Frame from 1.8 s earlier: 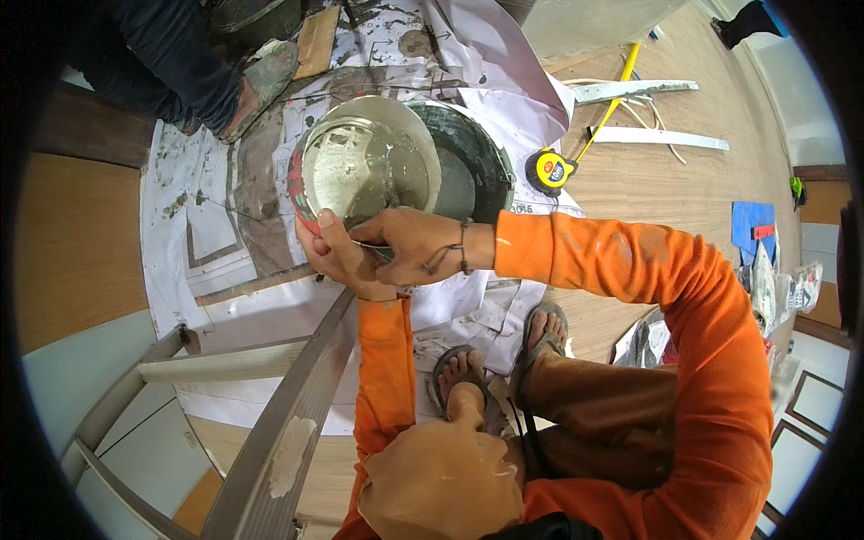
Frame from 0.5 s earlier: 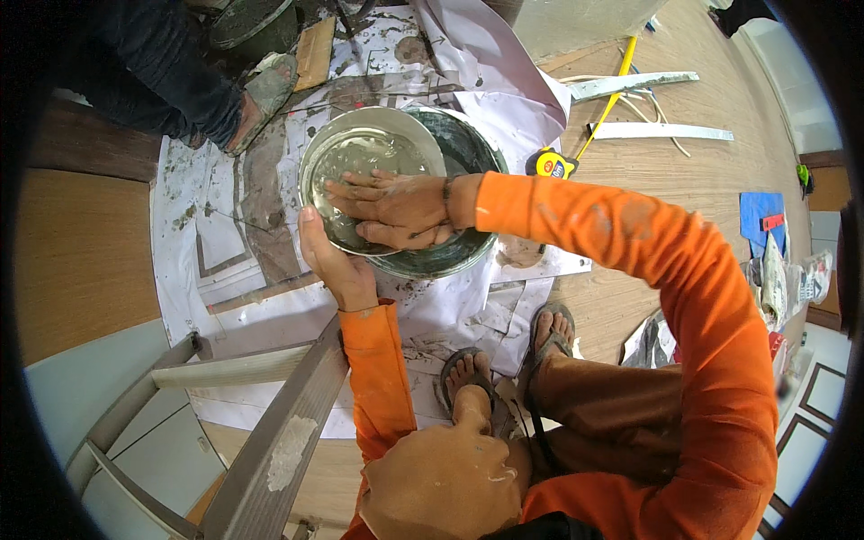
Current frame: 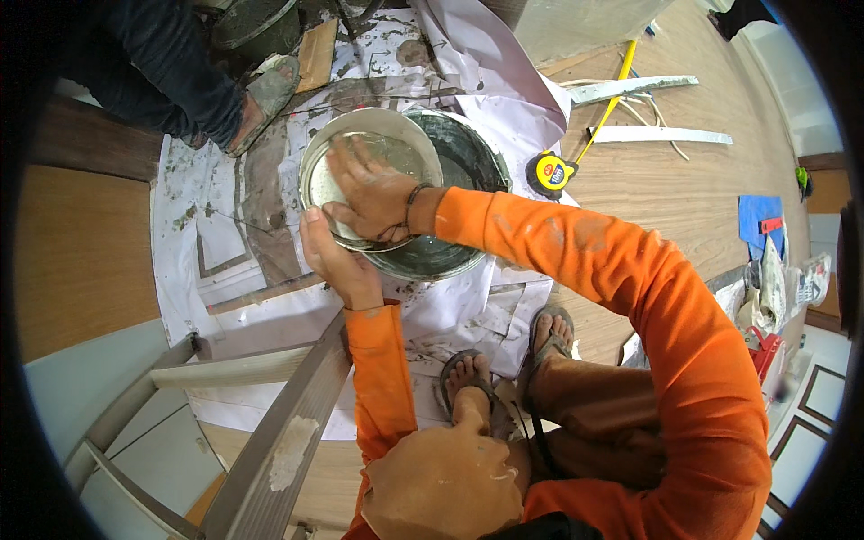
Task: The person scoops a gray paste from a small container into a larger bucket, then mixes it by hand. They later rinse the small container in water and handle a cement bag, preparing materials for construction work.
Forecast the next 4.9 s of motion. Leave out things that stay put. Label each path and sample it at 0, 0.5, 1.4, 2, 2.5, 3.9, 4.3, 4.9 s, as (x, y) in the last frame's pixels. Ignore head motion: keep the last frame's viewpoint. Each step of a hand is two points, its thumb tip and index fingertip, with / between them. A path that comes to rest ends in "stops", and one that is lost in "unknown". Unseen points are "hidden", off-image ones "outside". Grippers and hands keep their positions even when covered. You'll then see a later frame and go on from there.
small red and white plastic tub: (370, 178) (370, 179) (367, 184) (369, 182) (363, 184) (368, 190) (368, 180) (377, 196)
left hand: (305, 216)/(321, 198) (307, 216)/(322, 197) (297, 230)/(319, 195) (328, 230)/(312, 207) (300, 233)/(314, 203) (292, 231)/(318, 192) (291, 238)/(315, 208) (301, 224)/(316, 185)
right hand: (332, 212)/(336, 156) (356, 213)/(353, 154) (387, 274)/(355, 249) (335, 207)/(359, 151) (363, 225)/(372, 180) (400, 257)/(405, 234) (315, 252)/(321, 250) (295, 158)/(313, 193)

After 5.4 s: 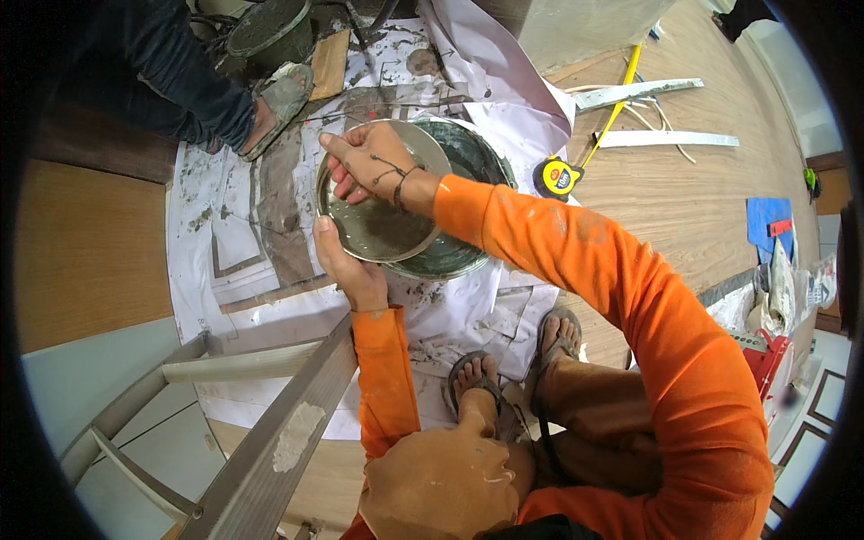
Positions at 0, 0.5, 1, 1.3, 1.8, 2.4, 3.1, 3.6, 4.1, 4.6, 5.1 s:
left hand: (318, 221)/(333, 200) (322, 226)/(334, 201) (337, 221)/(328, 199) (328, 224)/(328, 205) (331, 223)/(326, 207) (324, 226)/(319, 212) (328, 229)/(317, 215) (321, 238)/(324, 206) (316, 244)/(326, 208) (319, 241)/(323, 209) (411, 210)/(349, 189)
right hand: (316, 147)/(330, 174) (310, 222)/(333, 222) (354, 113)/(346, 147) (299, 191)/(323, 213) (386, 129)/(390, 118) (437, 190)/(451, 202) (425, 154)/(440, 150) (370, 187)/(366, 176) (428, 246)/(417, 241) (425, 213)/(413, 187) (429, 215)/(431, 210)

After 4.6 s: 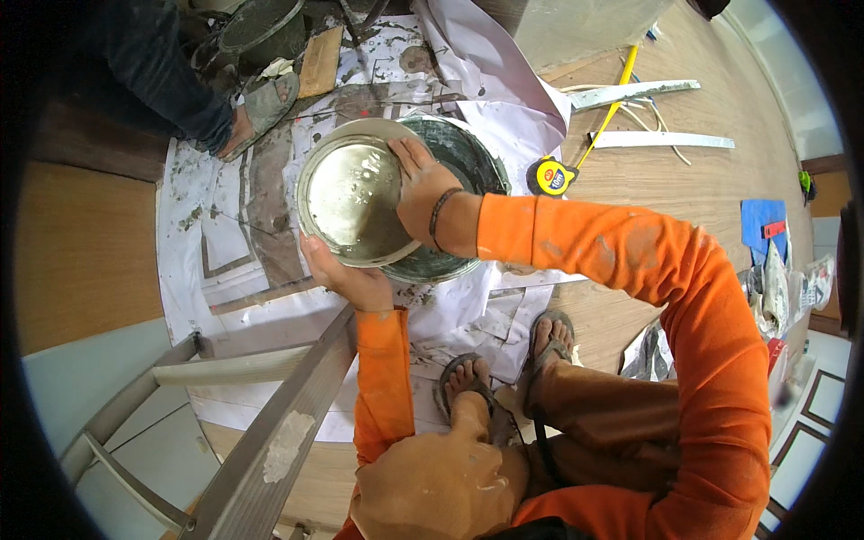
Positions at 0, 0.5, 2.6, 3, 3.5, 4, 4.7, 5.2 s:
small red and white plastic tub: (366, 192) (379, 186) (351, 191) (337, 207) (351, 204) (342, 190) (359, 201) (358, 198)
clear plastic cup: hidden hidden (418, 175) (435, 132) hidden hidden hidden hidden
left hand: (309, 242)/(314, 208) (405, 210)/(341, 187) (311, 241)/(317, 212) (308, 257)/(310, 235) (334, 253)/(279, 257) (338, 233)/(266, 241) (358, 227)/(285, 236) (364, 224)/(285, 230)
right hand: (419, 213)/(407, 186) (423, 215)/(425, 210) (410, 188)/(422, 140) (449, 141)/(471, 112) (445, 191)/(459, 181) (406, 200)/(429, 214) (404, 203)/(400, 183) (386, 208)/(400, 200)

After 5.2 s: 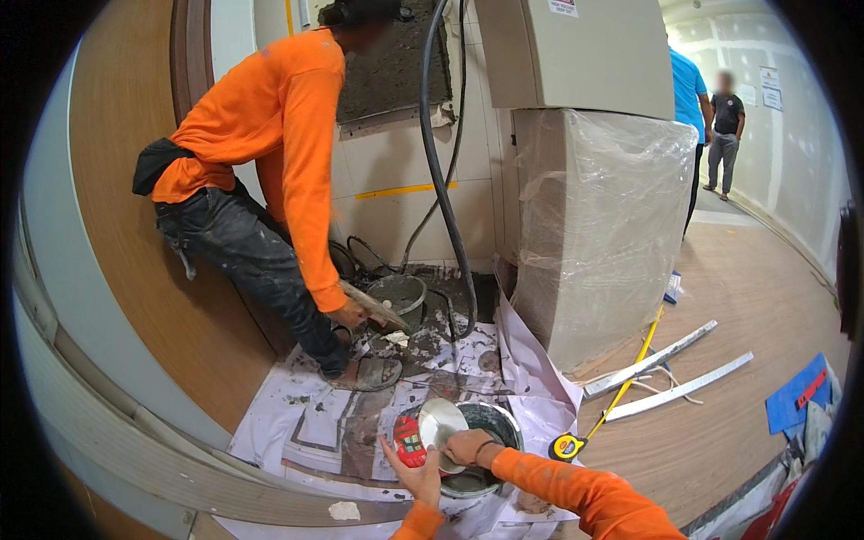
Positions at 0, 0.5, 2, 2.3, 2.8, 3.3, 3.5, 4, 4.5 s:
small red and white plastic tub: (431, 436) (445, 437) (480, 433) (473, 435) (471, 432) (465, 428) (470, 425) (452, 441) (446, 441)
left hand: (429, 451)/(382, 437) (417, 444)/(396, 447) (427, 428)/(447, 418) (433, 435)/(454, 428) (447, 442)/(455, 437) (425, 431)/(441, 419) (437, 433)/(445, 427) (444, 444)/(430, 437) (456, 445)/(429, 436)
right hand: (445, 452)/(455, 451) (465, 433)/(472, 422) (492, 396)/(493, 409) (499, 408)/(492, 421) (479, 417)/(476, 398) (497, 425)/(496, 396) (502, 423)/(499, 399) (484, 433)/(483, 429) (473, 433)/(469, 438)

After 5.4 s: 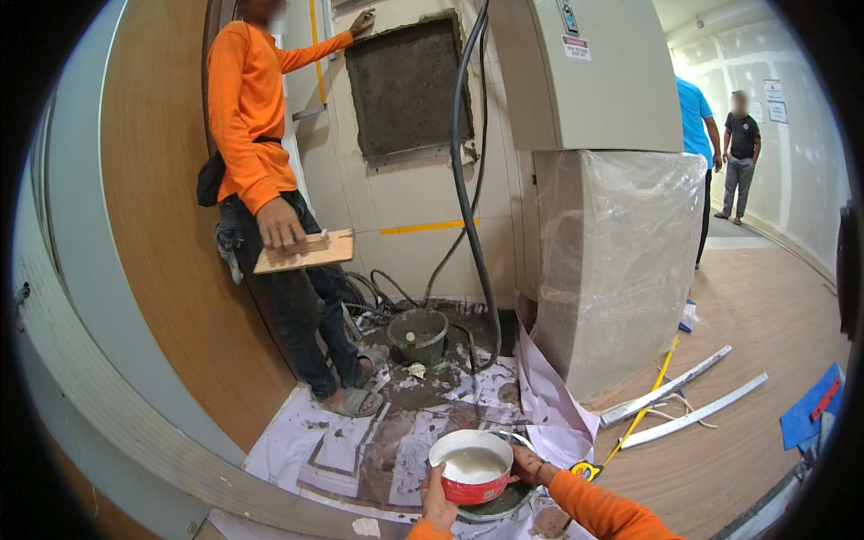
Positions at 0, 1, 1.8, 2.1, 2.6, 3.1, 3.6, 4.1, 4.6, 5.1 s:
small red and white plastic tub: (471, 466) (486, 455) (485, 464) (492, 463) (484, 460) (464, 461) (471, 487) (457, 474) (463, 468) (494, 484)
left hand: (440, 467)/(446, 462) (441, 453)/(462, 445) (446, 467)/(451, 471) (471, 481)/(493, 484) (487, 481)/(516, 479) (472, 484)/(513, 484) (472, 506)/(513, 508) (462, 501)/(506, 507) (430, 483)/(406, 472) outside
right hand: (501, 445)/(495, 452) (508, 447)/(509, 419) (511, 438)/(513, 445) (494, 435)/(510, 428) (508, 443)/(504, 426) (522, 436)/(522, 440) (514, 447)/(514, 449) (509, 472)/(511, 466) (510, 458)/(502, 446) (501, 511)/(487, 489)

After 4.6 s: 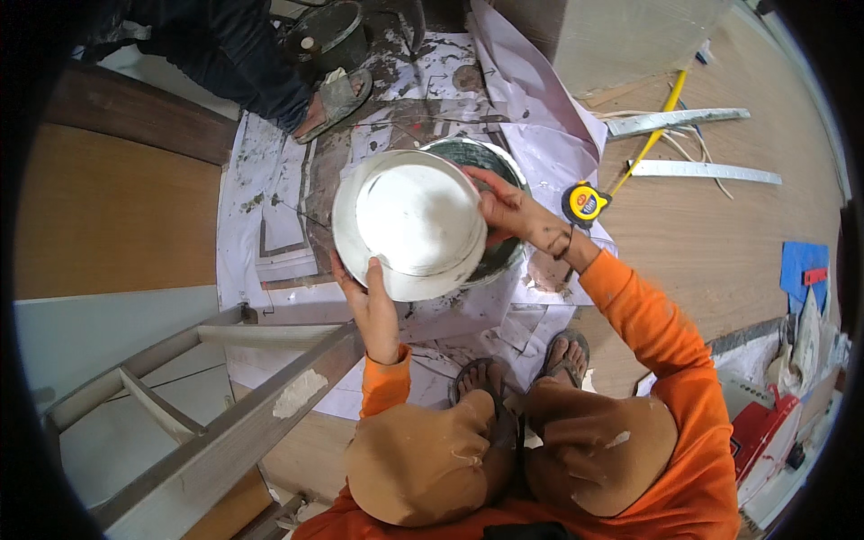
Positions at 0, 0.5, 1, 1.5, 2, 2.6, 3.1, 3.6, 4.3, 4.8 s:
small red and white plastic tub: (409, 224) (459, 250) (473, 232) (726, 483) (751, 441) (727, 426) (742, 441) (745, 475) (753, 477) (742, 474)
left hand: (371, 261)/(339, 247) (372, 387)/(375, 379) (343, 517)/(346, 510) (334, 528)/(335, 507) unknown
right hand: (476, 206)/(461, 176) (478, 294)/(450, 266) (487, 282)/(539, 227) (717, 523)/(711, 517) (741, 453)/(750, 459) (720, 440)/(726, 445) (730, 475)/(725, 468) (729, 507)/(726, 502) (738, 506)/(738, 505) (728, 507)/(724, 502)

